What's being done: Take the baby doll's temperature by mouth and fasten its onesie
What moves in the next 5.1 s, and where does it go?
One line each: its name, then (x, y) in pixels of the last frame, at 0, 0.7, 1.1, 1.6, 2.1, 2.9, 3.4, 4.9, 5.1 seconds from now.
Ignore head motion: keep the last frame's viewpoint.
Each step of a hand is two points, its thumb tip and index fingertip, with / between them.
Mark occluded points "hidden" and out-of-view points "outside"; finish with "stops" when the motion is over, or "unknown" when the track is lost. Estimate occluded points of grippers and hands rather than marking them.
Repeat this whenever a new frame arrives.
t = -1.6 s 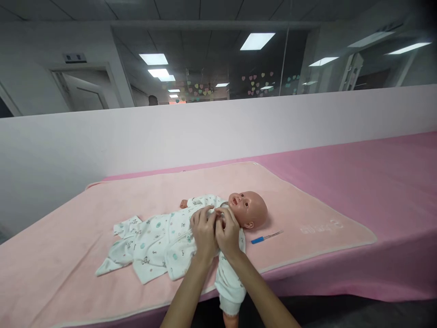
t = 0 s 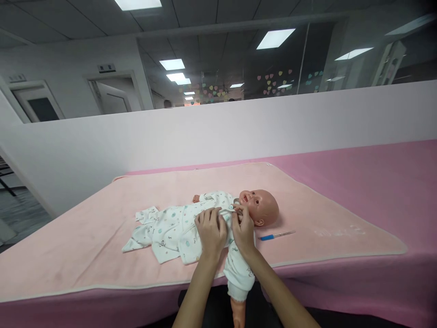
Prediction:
left hand: (220, 216)/(222, 210) (212, 215)/(214, 213) (210, 216)/(213, 214) (214, 216)/(215, 214) (214, 217)/(216, 214) (203, 225)/(206, 219) (200, 229)/(204, 225) unknown
right hand: (236, 212)/(234, 207) (217, 217)/(214, 211) (216, 215)/(215, 212) (218, 213)/(216, 214) (218, 214)/(216, 215) (221, 214)/(220, 214) (210, 224)/(204, 212) (204, 224)/(201, 224) (207, 224)/(200, 222)

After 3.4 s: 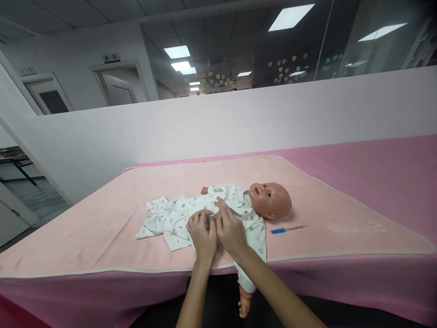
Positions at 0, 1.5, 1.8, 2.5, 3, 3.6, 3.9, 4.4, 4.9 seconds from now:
right hand: (221, 215)/(214, 203) (215, 215)/(211, 215) (217, 215)/(210, 213) (219, 214)/(212, 215) (219, 213)/(212, 215) (219, 213)/(212, 215) (219, 213)/(212, 217) (218, 213)/(212, 217) (222, 211)/(214, 211)

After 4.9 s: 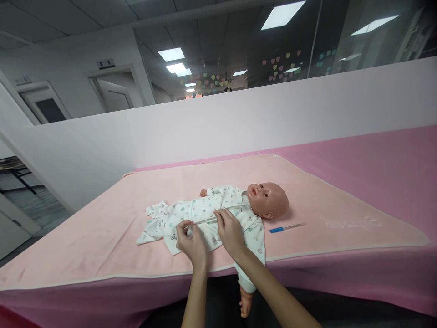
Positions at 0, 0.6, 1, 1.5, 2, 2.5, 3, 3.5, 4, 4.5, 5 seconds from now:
clear pen with blue cap (mock thermometer): (287, 228) (287, 228) (283, 224) (294, 218) (229, 187) hidden hidden hidden hidden hidden hidden
left hand: (193, 226)/(191, 223) (224, 196)/(227, 196) (237, 207)/(233, 202) (219, 179)/(219, 183) (218, 174)/(218, 177) (223, 176)/(223, 181) (201, 198)/(205, 194) (224, 185)/(225, 186) (222, 185)/(218, 194) (223, 189)/(213, 196) (225, 188)/(218, 199)
right hand: (220, 213)/(213, 214) (305, 221)/(297, 216) (307, 225)/(302, 225) (316, 221)/(319, 222) (241, 185)/(237, 187) (231, 186)/(230, 186) (242, 194)/(235, 193) (275, 182)/(272, 181) (270, 179)/(260, 185) stops

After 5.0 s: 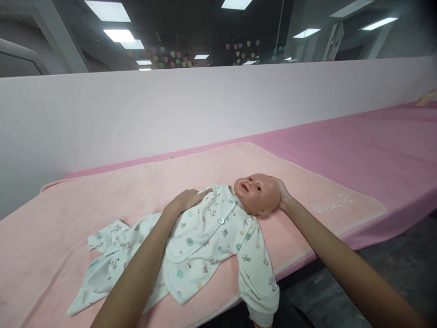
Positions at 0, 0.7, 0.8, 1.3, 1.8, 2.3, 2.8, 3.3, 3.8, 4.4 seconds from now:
left hand: (210, 191)/(201, 205) (212, 200)/(196, 204) (211, 200)/(196, 204) (213, 192)/(198, 204) (212, 193)/(198, 202) (212, 192)/(198, 201) (227, 198)/(217, 201) (207, 178)/(203, 183) (213, 177)/(211, 181) (229, 199)/(231, 198)
right hand: (261, 177)/(250, 180) (262, 177)/(251, 181) (264, 177)/(255, 178) (268, 174)/(262, 176) (271, 172)/(264, 173) (265, 176)/(260, 180) (264, 176)/(259, 180) (267, 169)/(262, 171) (219, 186)/(220, 188) (303, 169)/(290, 179)

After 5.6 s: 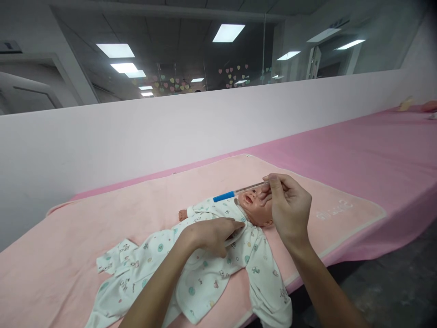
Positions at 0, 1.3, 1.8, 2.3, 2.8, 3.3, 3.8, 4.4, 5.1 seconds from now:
clear pen with blue cap (mock thermometer): (241, 190) (292, 237) (297, 238) stops
white patterned baby onesie: (210, 256) (225, 237) (213, 244) (211, 248) (214, 244) stops
left hand: (224, 255)/(247, 230) (246, 211)/(243, 217) (216, 198)/(210, 208) (231, 210)/(229, 211) (234, 213)/(236, 217) (236, 213)/(235, 218) (234, 214)/(233, 217) (235, 214)/(236, 217) (221, 251)/(222, 229)
right hand: (272, 174)/(263, 182) (306, 218)/(300, 216) (235, 217)/(228, 210) (244, 220)/(240, 215) (238, 216)/(234, 211) (238, 216)/(235, 212) (240, 218)/(237, 214) stops

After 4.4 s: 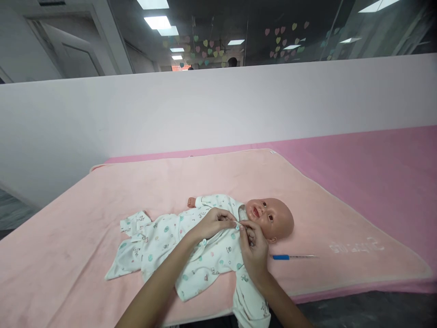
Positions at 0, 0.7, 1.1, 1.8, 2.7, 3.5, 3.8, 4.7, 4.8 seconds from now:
left hand: (238, 224)/(238, 226) (217, 254)/(222, 234) (174, 258)/(185, 243) (214, 245)/(216, 233) (217, 244)/(217, 236) (216, 244)/(217, 237) (216, 244)/(218, 237) (216, 248)/(217, 238) (215, 247)/(219, 241)
right hand: (242, 229)/(241, 224) (245, 228)/(238, 225) (238, 242)/(225, 241) (226, 238)/(224, 236) stops

